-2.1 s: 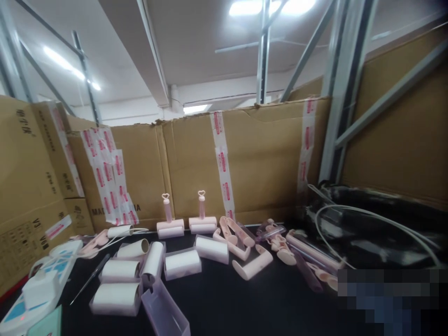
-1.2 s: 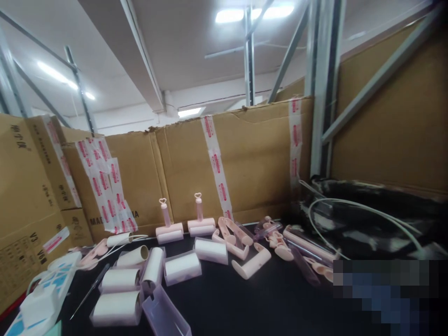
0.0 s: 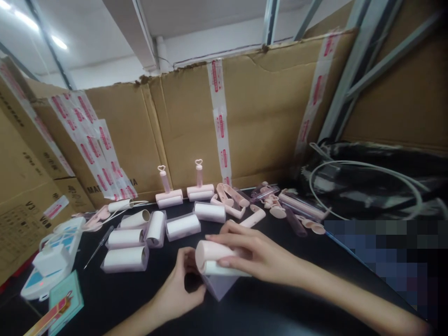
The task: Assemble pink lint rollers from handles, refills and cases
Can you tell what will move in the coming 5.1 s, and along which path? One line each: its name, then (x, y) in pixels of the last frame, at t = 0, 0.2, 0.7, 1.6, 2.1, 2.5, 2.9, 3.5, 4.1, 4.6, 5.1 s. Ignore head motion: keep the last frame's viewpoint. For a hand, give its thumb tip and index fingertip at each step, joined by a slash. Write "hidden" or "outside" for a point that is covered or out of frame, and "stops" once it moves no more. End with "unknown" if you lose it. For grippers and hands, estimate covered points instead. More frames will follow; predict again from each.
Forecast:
translucent purple case: (217, 284) (214, 282) (224, 277) (220, 279) (218, 277) (216, 278) (216, 282) (212, 289) (212, 287) (205, 285) (203, 284)
pink roller head with white roll: (221, 259) (211, 246) (214, 255) (220, 267) (218, 267) (216, 269) (213, 272) (211, 275) (215, 273) (208, 272) (206, 271)
translucent pink handle tube: hidden hidden hidden (257, 195) (240, 217) (215, 253) (213, 256) (208, 249) (208, 251) (204, 249) (201, 253)
pink heart-shaped cap: hidden hidden hidden hidden hidden hidden hidden hidden (274, 201) (204, 225) (198, 226)
left hand: (204, 288)/(198, 252) (221, 306)/(198, 250) (204, 287)/(196, 247) (202, 282)/(188, 243) (202, 284)/(194, 249) (203, 287)/(195, 250) (206, 289)/(193, 247) (228, 247)/(214, 214) (210, 233)/(221, 247) (186, 216)/(217, 237) (195, 222)/(215, 241)
right hand: (222, 260)/(207, 238) (218, 244)/(205, 223) (215, 255)/(200, 239) (263, 196)/(255, 195) unknown

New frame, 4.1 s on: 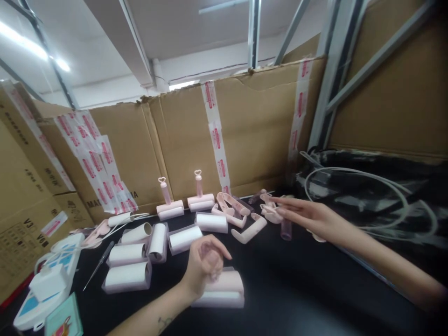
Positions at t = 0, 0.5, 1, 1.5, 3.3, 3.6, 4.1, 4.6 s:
translucent purple case: (218, 301) (211, 299) (210, 298) (216, 296) hidden (206, 305) (200, 242) (168, 223)
pink roller head with white roll: (221, 286) (212, 285) (209, 284) (212, 284) hidden (197, 291) (197, 232) (166, 216)
translucent pink handle tube: (213, 263) (208, 261) (205, 266) (208, 272) hidden (202, 267) (203, 200) (166, 199)
pink heart-shaped cap: (272, 209) (204, 236) (197, 237) (199, 244) (196, 251) (202, 244) (203, 176) (163, 186)
translucent purple case: (183, 248) (183, 248) (183, 248) (183, 248) (183, 248) (183, 248) (173, 248) (183, 249)
left hand: (214, 244)/(225, 258) (189, 227)/(220, 248) (198, 233)/(218, 252) (212, 247)/(212, 253) unknown
right hand: (275, 212)/(266, 208) (208, 238)/(197, 230) (196, 243)/(193, 252) (199, 252)/(184, 250) (193, 268)/(179, 265) (211, 246)/(190, 223) (204, 238)/(199, 217) (177, 221)/(172, 205)

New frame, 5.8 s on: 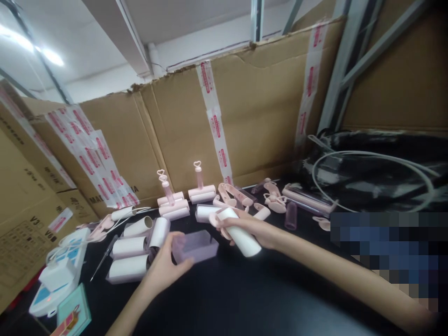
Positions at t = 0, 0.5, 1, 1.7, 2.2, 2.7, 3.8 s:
white refill roll: (239, 232) (230, 233) (235, 243) (224, 246) (196, 215) (216, 233) (178, 206)
round pink end cap: (215, 220) (217, 224) (238, 193) (232, 233) (187, 196) hidden hidden
round pink end cap: hidden hidden (242, 205) (235, 212) (230, 217) (220, 232) (172, 212)
left hand: (188, 256)/(182, 234) (233, 248)/(213, 229) (234, 255)/(221, 227) (219, 260)/(223, 219) (206, 226)/(183, 195) (212, 240)/(219, 229) (169, 206)/(181, 203)
right hand: (219, 222)/(217, 215) (227, 201)/(217, 215) (239, 185)/(233, 195) (228, 220)/(242, 232) (227, 204)/(224, 209) (235, 213)/(214, 214) (237, 214)/(231, 205)

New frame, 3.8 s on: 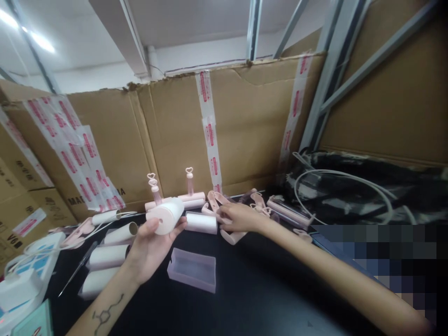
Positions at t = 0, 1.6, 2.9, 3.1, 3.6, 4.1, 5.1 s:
translucent purple case: (193, 270) (193, 270) (193, 270) (193, 270) (202, 281) (202, 289) (203, 296)
white refill roll: (167, 215) (192, 247) (199, 322) (202, 292) (196, 266) (194, 274) (205, 291)
pink roller bracket: (218, 215) (204, 235) (218, 300) (219, 286) (194, 250) (192, 261) (206, 276)
left hand: (158, 215)/(170, 211) (216, 261)/(180, 217) unknown
right hand: (224, 222)/(219, 213) (205, 241)/(198, 226) outside/(197, 293) (216, 293)/(195, 268) (196, 254)/(185, 240) (193, 265)/(180, 248) (226, 215)/(227, 206)

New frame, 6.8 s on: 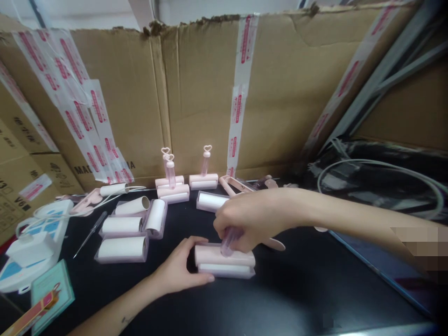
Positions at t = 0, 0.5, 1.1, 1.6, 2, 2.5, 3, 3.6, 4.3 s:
translucent purple case: (225, 273) (228, 272) (221, 273) (226, 279) (223, 275) (220, 274) (218, 272) (208, 206) (210, 196)
white refill roll: (225, 268) (226, 268) (220, 267) (226, 274) (223, 271) (220, 270) (218, 268) (207, 202) (210, 193)
pink roller bracket: (224, 257) (220, 261) (218, 256) (227, 261) (225, 261) (220, 261) (220, 260) (206, 192) (209, 187)
translucent pink handle tube: (230, 240) (225, 247) (219, 238) (220, 235) (220, 235) (219, 246) (221, 250) (204, 174) (212, 173)
pink heart-shaped cap: (323, 225) (323, 225) (323, 225) (285, 220) (232, 213) (224, 222) (226, 225) (201, 146) (215, 157)
translucent purple case: (209, 208) (209, 208) (209, 208) (209, 208) (209, 208) (209, 208) (209, 208) (219, 217) (238, 232)
white refill roll: (212, 202) (212, 202) (212, 202) (212, 202) (212, 202) (212, 202) (212, 202) (222, 209) (238, 221)
pink roller bracket: (274, 244) (274, 230) (275, 220) stops
left hand: (209, 280)/(207, 241) (214, 283)/(204, 252) (208, 282)/(190, 218) (254, 231)/(250, 234) (257, 254)/(244, 237) (218, 222)/(237, 228) (231, 221)/(228, 242) (228, 152)/(212, 172) (221, 170)/(202, 154)
right hand: (238, 248)/(233, 243) (232, 247)/(235, 250) (281, 202)/(272, 203) unknown

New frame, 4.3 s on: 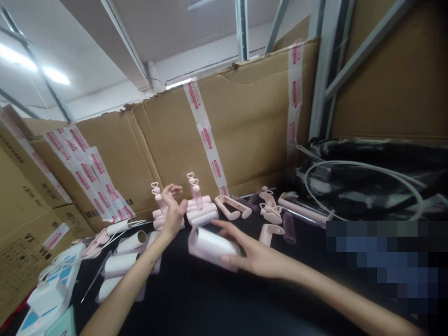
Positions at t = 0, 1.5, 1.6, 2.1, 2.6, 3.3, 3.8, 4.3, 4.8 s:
translucent purple case: (212, 257) (199, 249) (196, 247) stops
white refill roll: (214, 245) (222, 233) (220, 237) (205, 283) (207, 288) (205, 283) (205, 286) (205, 289) (203, 280)
round pink end cap: hidden (219, 274) (219, 274) hidden hidden (215, 263) (199, 272) (201, 272) (198, 260)
left hand: (190, 199)/(175, 187) (196, 264)/(182, 242) (199, 280)/(191, 256) outside/(200, 263) outside/(201, 264) (207, 298)/(208, 269) (207, 299)/(209, 269) (206, 302)/(202, 260) (207, 309)/(201, 265)
right hand: (224, 260)/(212, 224) (216, 243)/(213, 216) (214, 248)/(211, 219) (201, 300)/(194, 267) (200, 311)/(193, 276) (219, 274)/(210, 272) (209, 287)/(194, 274) (209, 299)/(188, 272) (218, 297)/(206, 251)

